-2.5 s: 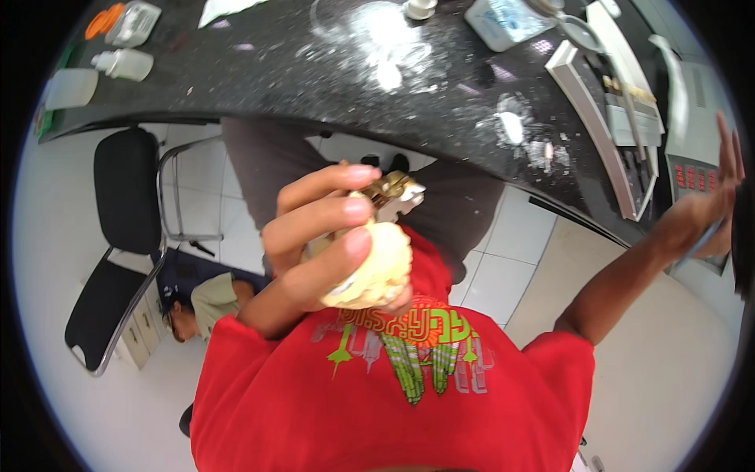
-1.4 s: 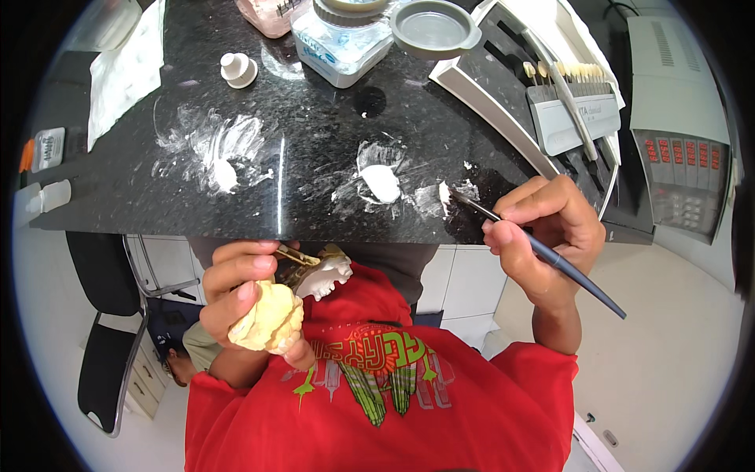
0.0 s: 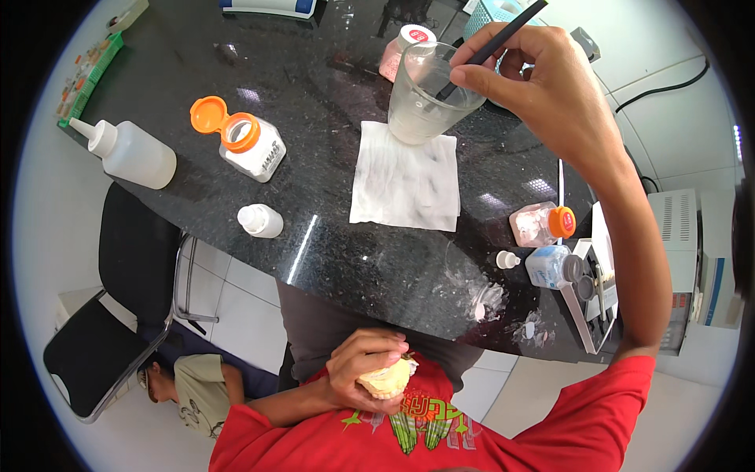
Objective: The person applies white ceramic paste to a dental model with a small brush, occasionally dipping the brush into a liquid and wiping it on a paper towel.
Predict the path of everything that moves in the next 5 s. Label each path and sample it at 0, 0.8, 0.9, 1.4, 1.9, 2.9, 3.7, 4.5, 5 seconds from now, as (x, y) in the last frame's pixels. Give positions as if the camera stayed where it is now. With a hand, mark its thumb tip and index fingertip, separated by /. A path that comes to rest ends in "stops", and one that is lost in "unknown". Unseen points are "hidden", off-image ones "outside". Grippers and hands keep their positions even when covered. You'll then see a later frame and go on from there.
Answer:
yellow and white dental model on a hinged articulator: (387, 378) (392, 385) (393, 388) (451, 392) (473, 388) (474, 385) (469, 385) (468, 386) (431, 394)
small dark-handled brush: (486, 52) (469, 270) (469, 274) (597, 355) (577, 360) (575, 361) (573, 364) (574, 360) (664, 264)
left hand: (408, 385)/(398, 354) (413, 392)/(404, 359) (415, 395)/(408, 363) (459, 405)/(470, 369) (476, 413)/(478, 363) (477, 416)/(475, 363) (473, 397)/(480, 362) (474, 401)/(480, 363) (441, 395)/(451, 375)
right hand: (458, 76)/(465, 70) (459, 266)/(461, 252) (463, 272)/(460, 257) (599, 365)/(592, 340) (557, 354)/(564, 347) (555, 354)/(566, 348) (554, 354)/(567, 348) (559, 349)/(566, 347) (677, 282)/(671, 248)

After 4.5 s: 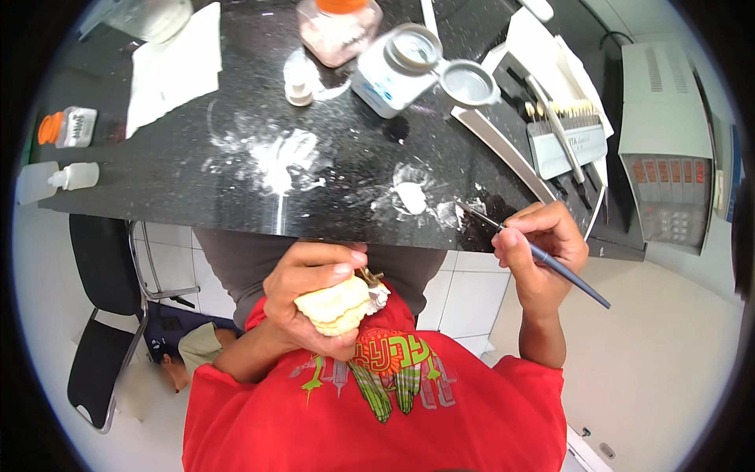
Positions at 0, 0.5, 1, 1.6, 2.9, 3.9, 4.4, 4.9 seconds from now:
yellow and white dental model on a hinged articulator: (337, 304) (293, 318) (239, 304) (230, 307) (347, 305) (350, 305) (325, 322) (300, 336)
small dark-handled brush: (537, 251) hidden hidden (204, 127) (536, 256) (532, 253) (431, 343) (397, 373)
left hand: (364, 327)/(340, 267) (321, 319)/(293, 288) (270, 316)/(233, 271) (264, 324)/(229, 272) (364, 349)/(348, 264) (376, 339)/(354, 264) (362, 330)/(327, 288) (349, 340)/(297, 311)

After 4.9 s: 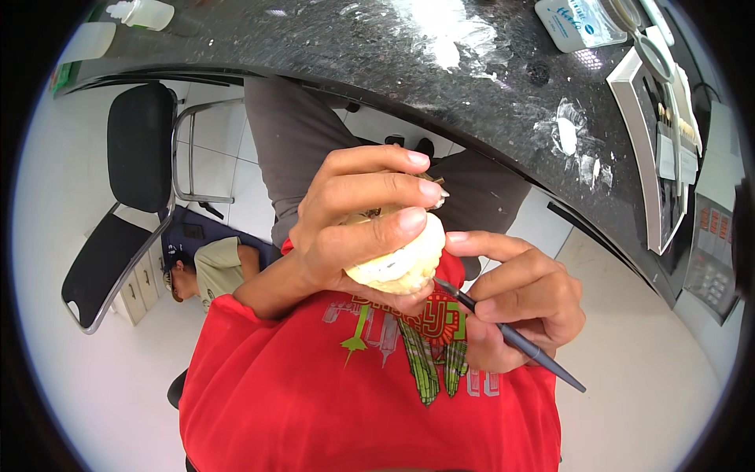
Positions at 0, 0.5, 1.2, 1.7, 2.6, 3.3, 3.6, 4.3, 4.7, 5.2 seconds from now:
yellow and white dental model on a hinged articulator: (399, 258) (396, 272) (392, 280) hidden hidden (399, 278) (401, 276) (399, 251) (399, 235) (395, 221)
small dark-handled brush: (505, 332) (495, 344) (495, 351) (496, 350) (511, 343) (511, 337) (513, 336) (508, 333) (487, 329) (533, 304)
left hand: (445, 281)/(426, 220) (440, 298)/(418, 235) (436, 310)/(416, 244) unknown
right hand: (471, 309)/(487, 302) (447, 316)/(470, 315) (449, 329)/(471, 322) (448, 333)/(470, 324) (461, 328)/(479, 320) (457, 312)/(474, 310) (456, 310)/(473, 308) (465, 318)/(489, 308) (443, 295)/(470, 294) (484, 312)/(536, 283)

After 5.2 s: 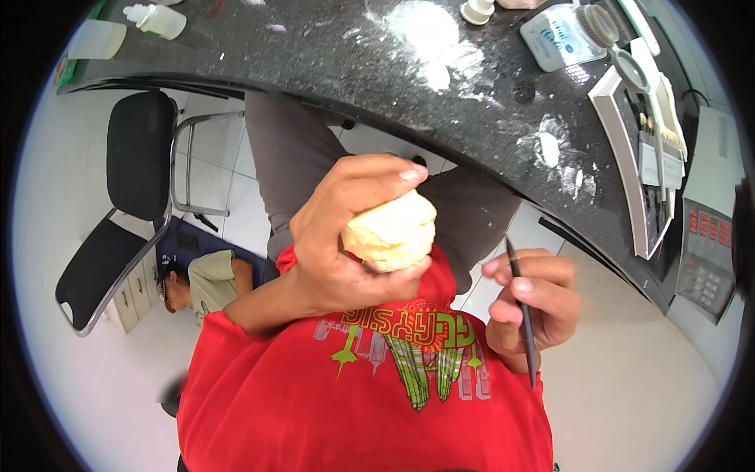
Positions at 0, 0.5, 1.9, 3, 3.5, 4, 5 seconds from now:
yellow and white dental model on a hinged articulator: (390, 231) (376, 221) (334, 206) (403, 215) (402, 234) (410, 236) (418, 235)
small dark-handled brush: (523, 307) hidden outside (630, 252) (629, 257) (627, 257) (636, 253)
left hand: (424, 242)/(412, 178) (388, 217)/(398, 192) (350, 216)/(349, 167) (421, 240)/(431, 171) (414, 239)/(421, 201) (399, 229)/(412, 201) (432, 276)/(433, 204)

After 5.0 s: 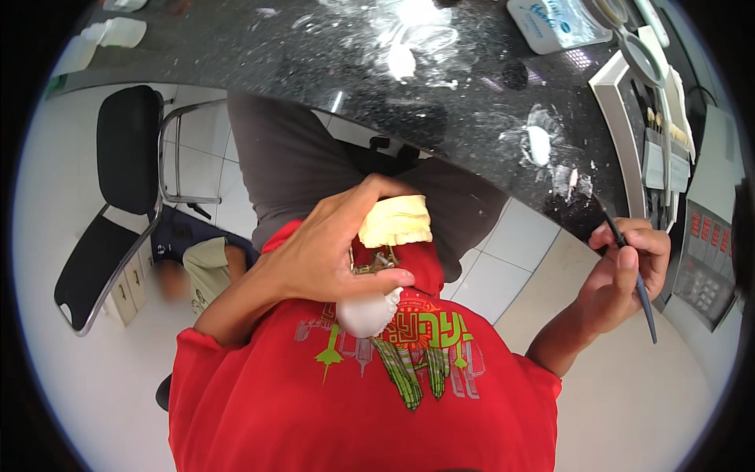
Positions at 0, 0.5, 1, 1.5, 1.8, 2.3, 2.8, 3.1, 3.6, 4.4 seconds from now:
yellow and white dental model on a hinged articulator: (392, 231) (393, 244) (388, 229) (375, 228) (371, 231) stops
small dark-handled brush: (631, 262) (615, 295) (489, 320) (448, 335) (442, 339) (436, 341) stops
left hand: (405, 275)/(408, 198) (417, 282)/(411, 202) (412, 246)/(396, 179) (393, 248)/(373, 170) (386, 251)/(371, 173) (370, 238)/(360, 173) (378, 249)/(363, 173) (375, 249)/(362, 172) (373, 237)/(356, 171) (376, 237)/(358, 170)
right hand: (628, 250)/(630, 234) (625, 316)/(619, 271) (455, 311)/(481, 292) (406, 305)/(435, 303) (399, 303)/(425, 303) (396, 301)/(418, 301) (392, 299)/(415, 298) (396, 304)/(416, 297) (398, 302)/(419, 297) (391, 294)/(418, 294)

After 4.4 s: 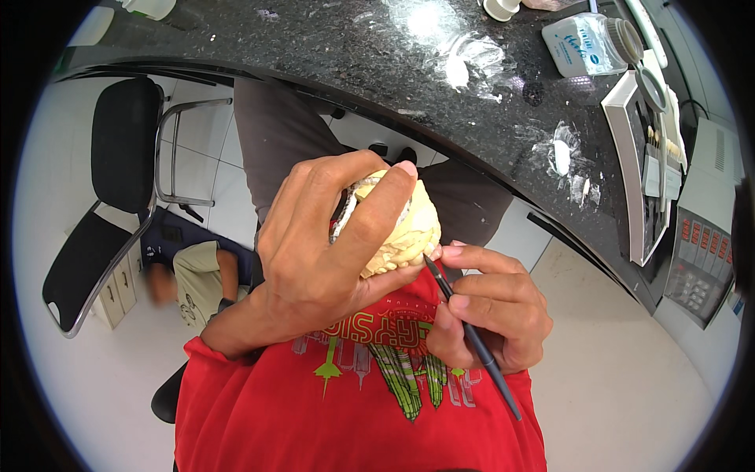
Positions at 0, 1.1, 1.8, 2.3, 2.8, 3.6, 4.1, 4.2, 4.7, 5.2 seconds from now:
yellow and white dental model on a hinged articulator: (402, 230) (403, 229) (391, 223) (423, 218) (451, 235) (450, 235) (451, 235) (449, 236) (442, 226) (438, 224)
small dark-handled brush: (472, 335) (473, 334) (665, 258) (676, 164) (647, 338) (698, 264) (562, 342) (556, 341) (548, 311) (547, 310)
folded white paper tissue: (671, 109) (671, 109) (671, 109) (680, 127) (698, 134) (713, 162) (534, 241) (529, 243) (521, 227) (516, 223)
left hand: (403, 239)/(406, 169) (404, 243)/(413, 166) (420, 241)/(403, 172) (448, 242)/(454, 163) (461, 249)/(476, 173) (462, 244)/(479, 169) (466, 250)/(489, 172) (460, 249)/(486, 170) (445, 239)/(477, 166) (443, 238)/(474, 166)
right hand: (425, 294)/(458, 292) (424, 297)/(460, 296) (690, 209)/(696, 191) (677, 128)/(683, 124) (698, 244)/(709, 217) (721, 184)/(724, 181) (511, 294)/(529, 262) (497, 288)/(508, 265) (499, 266)/(497, 252) (493, 269)/(491, 256)

